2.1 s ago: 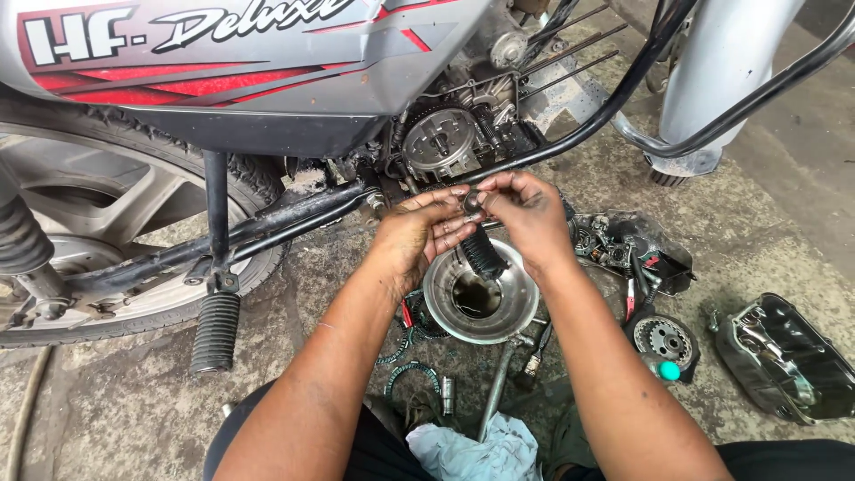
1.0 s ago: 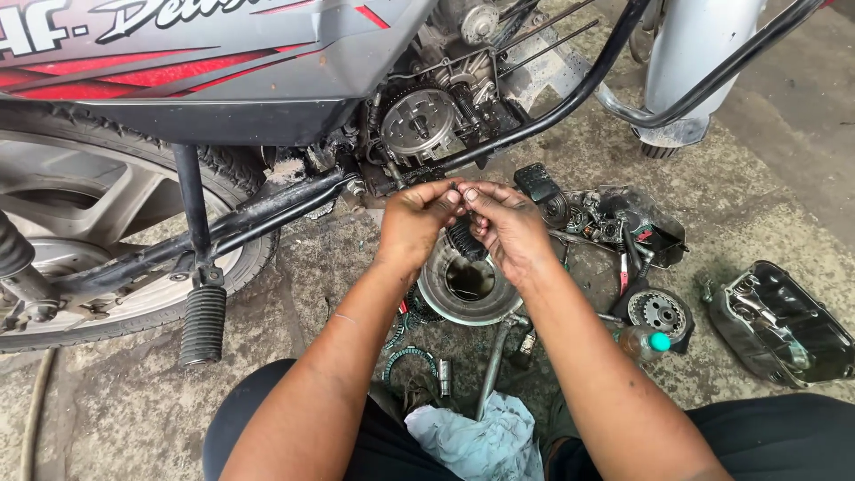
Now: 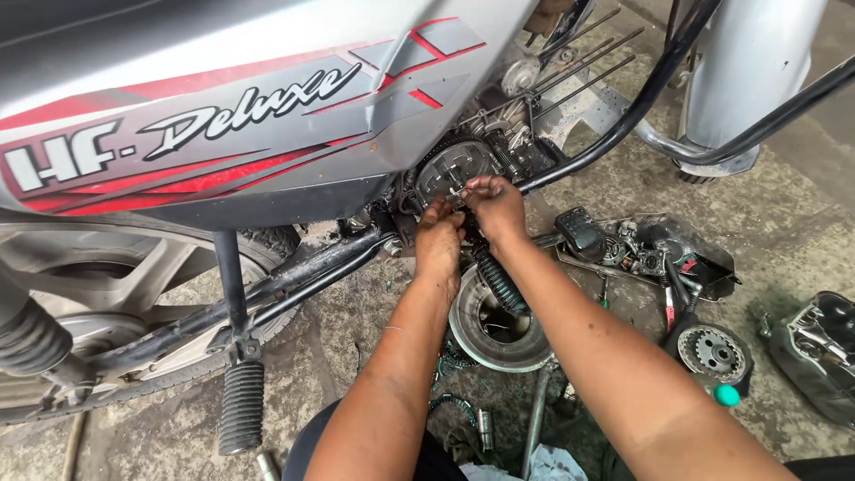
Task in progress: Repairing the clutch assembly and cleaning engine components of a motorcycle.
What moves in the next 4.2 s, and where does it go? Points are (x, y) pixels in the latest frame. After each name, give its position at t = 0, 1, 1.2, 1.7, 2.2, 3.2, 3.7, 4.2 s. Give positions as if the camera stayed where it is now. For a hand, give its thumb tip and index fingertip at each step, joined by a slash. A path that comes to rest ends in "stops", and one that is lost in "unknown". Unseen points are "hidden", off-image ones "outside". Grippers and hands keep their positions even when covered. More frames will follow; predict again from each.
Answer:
small metal ring washer: (457, 199) (467, 195) (464, 196) (458, 199) (457, 200) hidden hidden (505, 218)
left hand: (460, 215)/(443, 195) (468, 212)/(454, 185) (466, 212)/(450, 186) (456, 215)/(442, 189) (455, 211)/(441, 186) (444, 183)/(454, 185) stops
right hand: (463, 196)/(468, 187) (470, 195)/(472, 186) (467, 197)/(463, 187) (460, 202)/(458, 185) (460, 202)/(456, 182) (461, 201)/(458, 184) (492, 201)/(487, 193) (508, 219)/(515, 204)

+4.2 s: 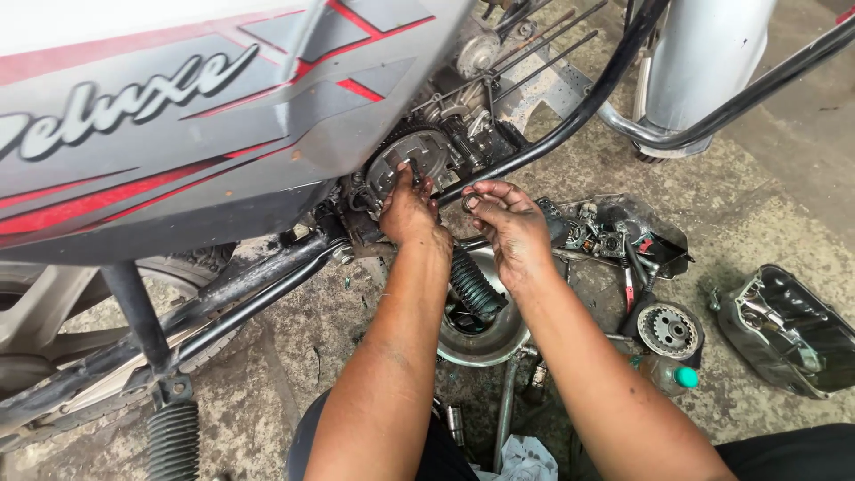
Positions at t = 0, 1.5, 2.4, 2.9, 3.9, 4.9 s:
small metal ring washer: (472, 202) hidden (428, 179) hidden hidden (436, 185)
left hand: (406, 164)/(409, 170) (413, 168)/(417, 171) (418, 178)/(418, 182) (417, 179)/(423, 174) (416, 169)/(427, 171) (416, 173)/(437, 169)
right hand: (475, 203)/(482, 187) (428, 185)/(434, 173) (439, 172)/(437, 164) (430, 172)/(432, 161) (436, 183)/(432, 165) (441, 199)/(438, 161)

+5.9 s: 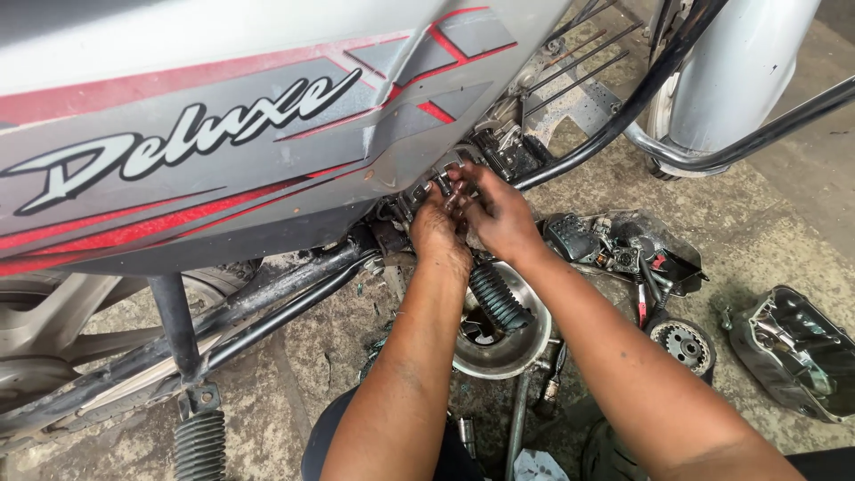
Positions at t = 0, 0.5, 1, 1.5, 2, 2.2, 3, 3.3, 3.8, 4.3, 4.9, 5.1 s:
pale blue-white cloth rag: (538, 466) (538, 466) (538, 466) (538, 466) (538, 466) (538, 466) (538, 466) (538, 466) (538, 466) (538, 466) (438, 436) (488, 382)
left hand: (431, 182)/(447, 185) (427, 186)/(444, 188) (427, 181)/(449, 182) (426, 182)/(445, 183) (436, 183)/(451, 178) (437, 189)/(446, 183) (434, 224)/(443, 217) (430, 226)/(439, 217) (425, 228)/(434, 215) (407, 215)/(429, 209) (355, 240)/(415, 231) (409, 321)/(432, 301)
right hand: (468, 206)/(460, 165) (457, 220)/(452, 172) (459, 220)/(451, 177) (456, 209)/(445, 175) (449, 197)/(453, 176) (451, 196)/(455, 178) (444, 189)/(461, 174) (447, 189)/(464, 174) (445, 192)/(473, 164) (469, 476)/(459, 434) (496, 414)/(474, 401) (533, 359)/(498, 306)

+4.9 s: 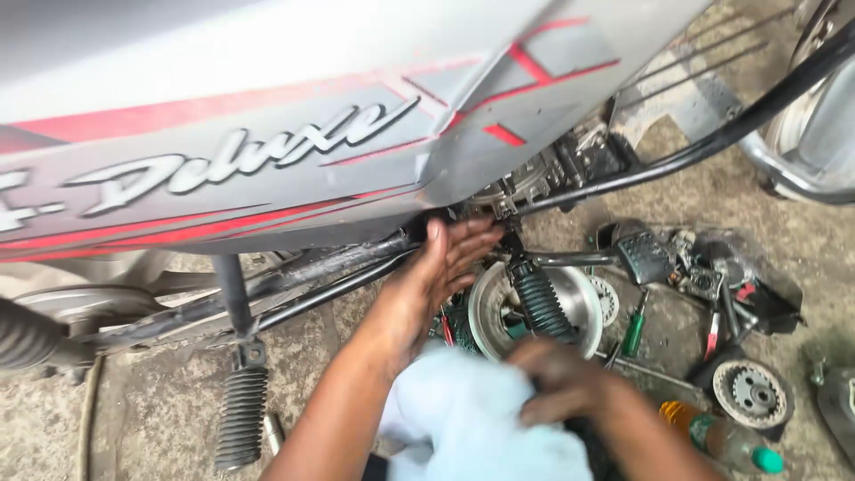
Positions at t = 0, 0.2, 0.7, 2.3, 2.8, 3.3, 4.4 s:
pale blue-white cloth rag: (474, 425) (522, 360) outside (565, 389) (488, 374) (735, 473) outside
left hand: (427, 224)/(484, 221) (467, 312)/(490, 294) outside (569, 282)/(579, 268) (450, 350)/(471, 299) (657, 387)/(655, 317) outside/(815, 312)
right hand: (533, 416)/(512, 397) (586, 374)/(557, 312) outside/(642, 424) outside/(707, 393) outside unknown

